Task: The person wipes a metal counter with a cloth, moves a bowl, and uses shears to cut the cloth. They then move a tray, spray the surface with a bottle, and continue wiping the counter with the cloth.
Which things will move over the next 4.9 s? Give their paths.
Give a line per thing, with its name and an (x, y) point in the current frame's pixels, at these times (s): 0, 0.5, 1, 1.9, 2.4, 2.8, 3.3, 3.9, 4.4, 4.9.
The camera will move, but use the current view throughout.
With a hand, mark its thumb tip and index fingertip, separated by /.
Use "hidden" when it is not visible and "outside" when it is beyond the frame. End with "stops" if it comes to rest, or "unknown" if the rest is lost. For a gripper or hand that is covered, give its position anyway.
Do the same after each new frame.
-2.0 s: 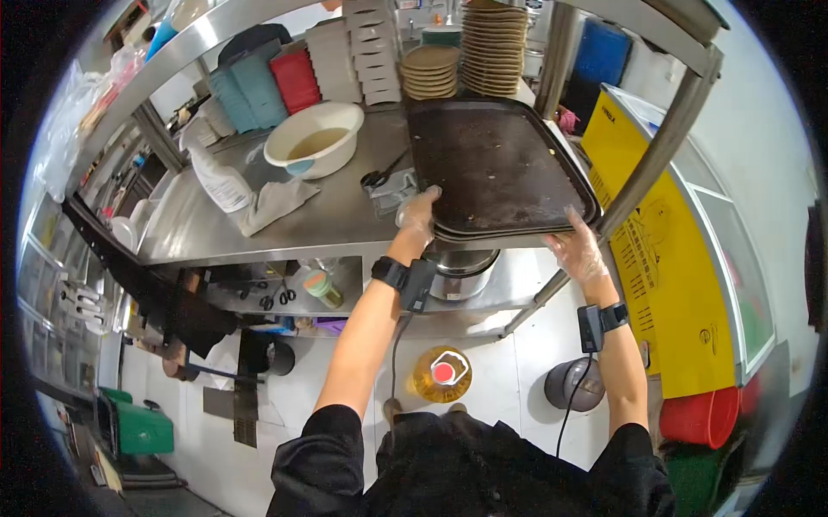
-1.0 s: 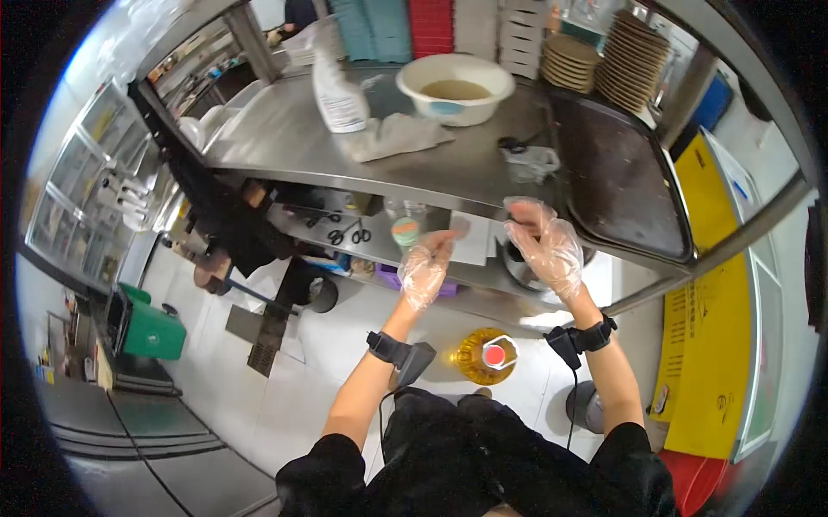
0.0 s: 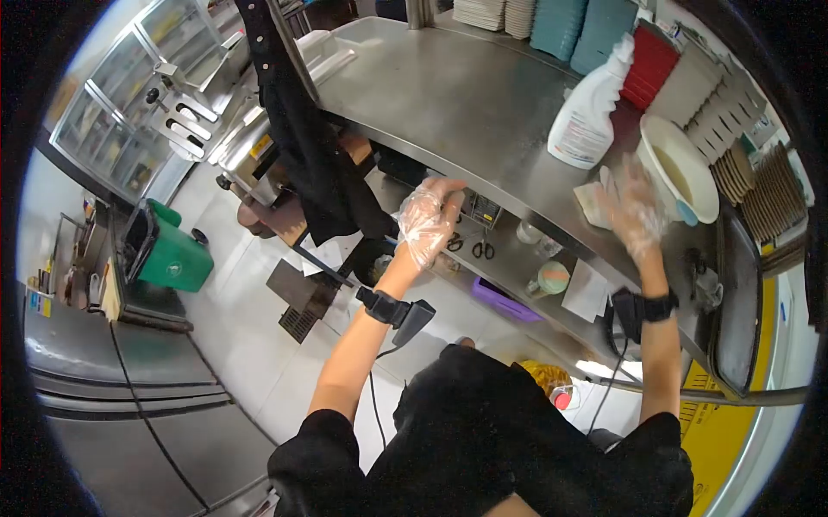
white spray bottle: (587, 114) (587, 114) (591, 115) (367, 140) (367, 162) (357, 158) (356, 162) (354, 140) (374, 117) (389, 100)
beige cloth: (605, 203) (585, 210) (592, 194) (592, 194) (592, 194) (592, 194) (592, 194) (592, 194) (592, 194) hidden
black apron with metal buttons: (304, 136) (304, 136) (304, 136) (306, 122) (308, 121) (311, 121) (310, 124) (317, 123) stops
left hand: (456, 197)/(459, 186) (417, 139)/(422, 130) (417, 102)/(420, 103) (291, 127)/(280, 118) (290, 124)/(281, 135) (288, 123)/(313, 147) (287, 112)/(314, 115) (296, 109)/(313, 111) (296, 114)/(311, 112) (313, 98)/(324, 94)
right hand: (598, 185)/(623, 155) (578, 214)/(607, 182) (611, 87)/(636, 76) (323, 87)/(334, 91) (335, 111)/(345, 123) (329, 109)/(340, 123) (333, 116)/(340, 119) (330, 85)/(337, 97) (347, 58)/(351, 62) (363, 38)/(367, 43)

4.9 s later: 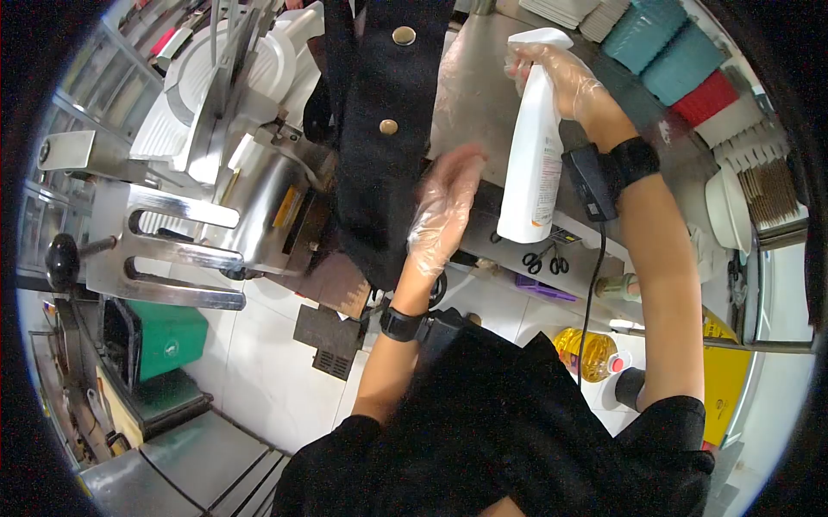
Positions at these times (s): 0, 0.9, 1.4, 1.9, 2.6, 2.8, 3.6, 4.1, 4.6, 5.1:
white spray bottle: (534, 149) (571, 88) (577, 80) (575, 78) (557, 87) (554, 89) (560, 98) (550, 140) (556, 201) (579, 256)
left hand: (479, 169)/(480, 153) (483, 158)/(484, 149) (481, 160)/(483, 153) (482, 162)/(483, 153) (482, 163)/(485, 154) (483, 163)/(485, 155) (483, 164)/(485, 156) (476, 169)/(480, 158) (421, 190)/(426, 179) (453, 205)/(460, 195)
right hand: (512, 49)/(512, 56) (546, 13)/(556, 27) (537, 11)/(553, 27) (542, 4)/(553, 20) (500, 14)/(516, 33) (487, 17)/(508, 36) (475, 32)/(499, 43) (474, 93)/(470, 89) (462, 155)/(492, 159) (529, 185)/(541, 192)

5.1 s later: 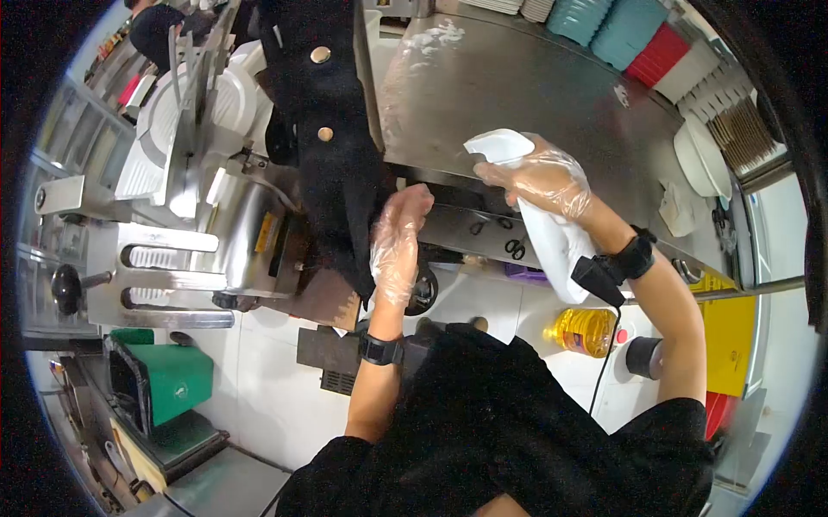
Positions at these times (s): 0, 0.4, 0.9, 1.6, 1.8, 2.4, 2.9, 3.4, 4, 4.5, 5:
white spray bottle: (546, 226) (558, 232) (607, 235) (607, 234) (610, 202) (625, 153) (616, 141) (617, 139) (571, 112) (604, 143) (609, 224)
beige cloth: (678, 209) (678, 209) (678, 209) (668, 202) stops
black apron with metal buttons: (336, 168) (408, 147) stops
left hand: (414, 199)/(421, 190) (545, 262)/(521, 207) (620, 241)/(602, 192) (660, 193)/(639, 194) (663, 162)/(638, 165) (676, 109)/(654, 110) (666, 92)/(646, 95) (666, 86)/(644, 86) (614, 44)/(592, 43) (659, 84)/(634, 92) (665, 174)/(621, 173)
right hand: (483, 167)/(499, 173) (549, 204)/(541, 170) (598, 252)/(619, 202) (674, 205)/(682, 194) stops

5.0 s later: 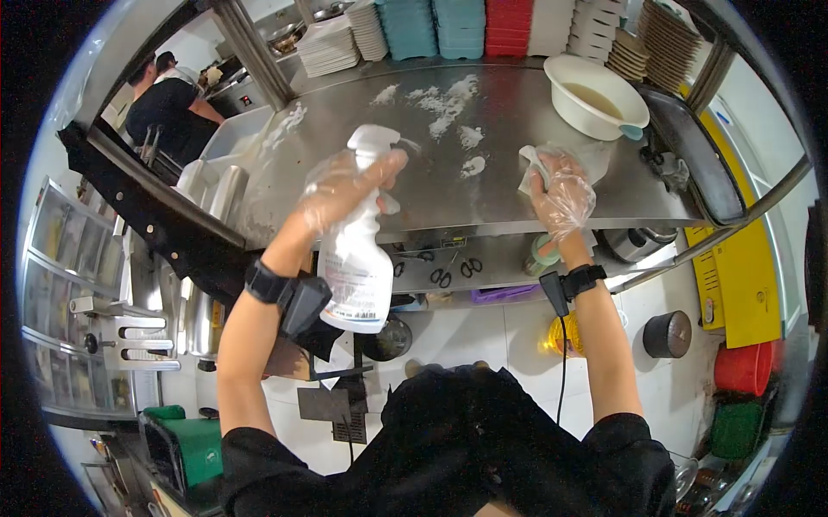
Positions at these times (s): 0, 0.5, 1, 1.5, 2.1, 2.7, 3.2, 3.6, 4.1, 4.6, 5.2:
white spray bottle: (357, 246) (338, 291) (387, 287) (359, 270) (381, 294) (414, 311) (434, 299) (489, 276) (606, 284) (674, 163) (668, 157)
left hand: (402, 162)/(381, 186) (366, 228)/(362, 233) (426, 252)/(412, 223) (361, 208)/(361, 217) (405, 237)/(389, 236) (449, 266)/(426, 252) (467, 254)/(443, 246) (520, 280)/(500, 250) (628, 309)/(611, 256) (509, 220)/(502, 192) (575, 191)/(539, 178)
right hand: (537, 172)/(544, 156) (536, 172)/(543, 156) (535, 172)/(543, 156) (536, 173)/(542, 157) (538, 175)/(543, 158) (539, 176)/(543, 159) (541, 180)/(546, 162) (512, 315)/(511, 274) (575, 319)/(574, 299) (674, 157)/(684, 149) (667, 176)/(688, 158)

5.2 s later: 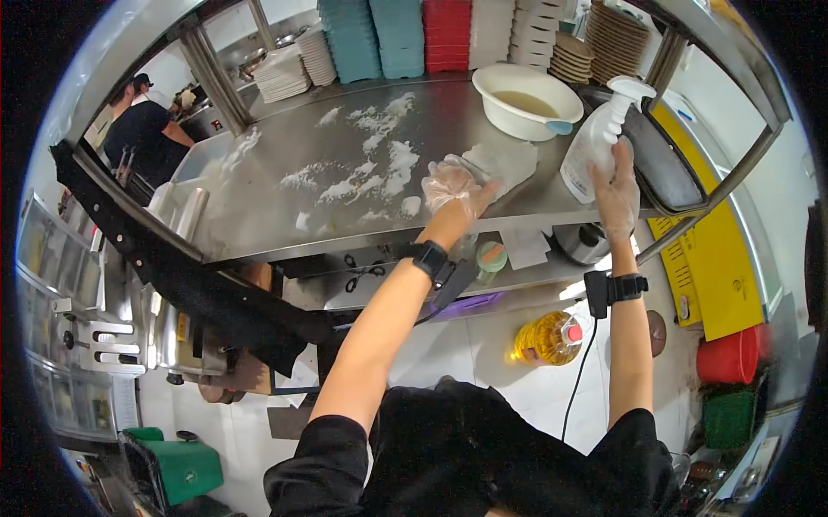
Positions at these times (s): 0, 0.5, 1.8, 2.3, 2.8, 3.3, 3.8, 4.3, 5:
gray cloth: (615, 163) (615, 163) (634, 189) (656, 205) (549, 80) (508, 111) (508, 118) (511, 118) (497, 103)
left hand: (497, 190)/(462, 182) (490, 185)/(497, 171) (507, 123)/(511, 112) (486, 124)/(485, 121) (437, 155)/(444, 134) (404, 187)/(400, 172) (403, 188)/(396, 176) (405, 189)/(399, 178) (420, 146)/(416, 137)
right hand: (595, 164)/(619, 143) (577, 179)/(589, 167) (640, 195)/(636, 198) (651, 220)/(658, 216) (558, 95)/(560, 90) (489, 124)/(487, 123) (495, 128)/(505, 127) (506, 125)/(503, 116) (508, 98)/(509, 86)

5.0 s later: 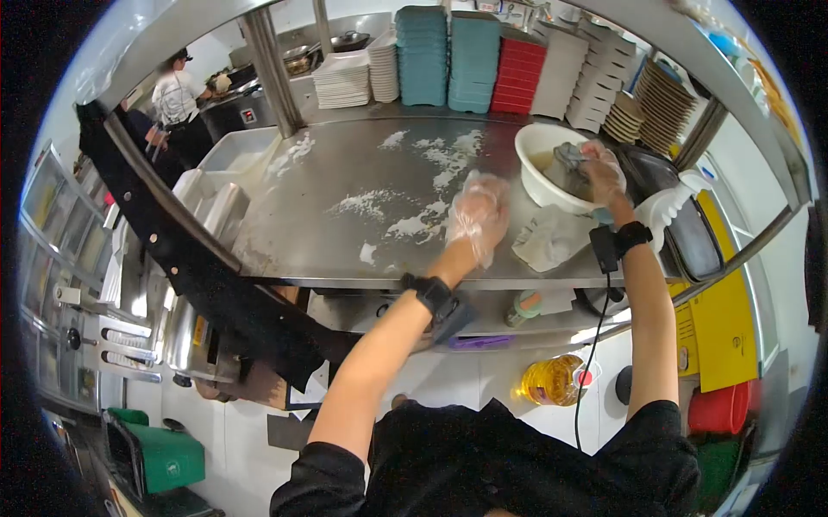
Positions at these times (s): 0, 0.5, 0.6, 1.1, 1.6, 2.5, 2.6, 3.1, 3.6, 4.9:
gray cloth: (571, 165) (577, 151) (579, 147) (568, 155) (561, 156) (456, 178) (437, 177) (357, 217) (368, 207) (352, 222)
left hand: (506, 202)/(502, 190) (564, 113)/(551, 127) (567, 110)/(566, 128) (580, 165)/(576, 155) (572, 149)/(558, 141) (443, 164)/(442, 160) (400, 174)/(403, 175) (315, 221)/(314, 213) (388, 232)/(384, 205) (363, 254)/(361, 233)
right hand: (582, 164)/(584, 152) (586, 151)/(590, 136) (585, 150)/(590, 135) (580, 178)/(583, 159) (578, 189)/(577, 186) (483, 167)/(486, 171) (461, 171)/(471, 182) (357, 233)/(365, 225) (478, 219)/(476, 206) (496, 220)/(493, 212)

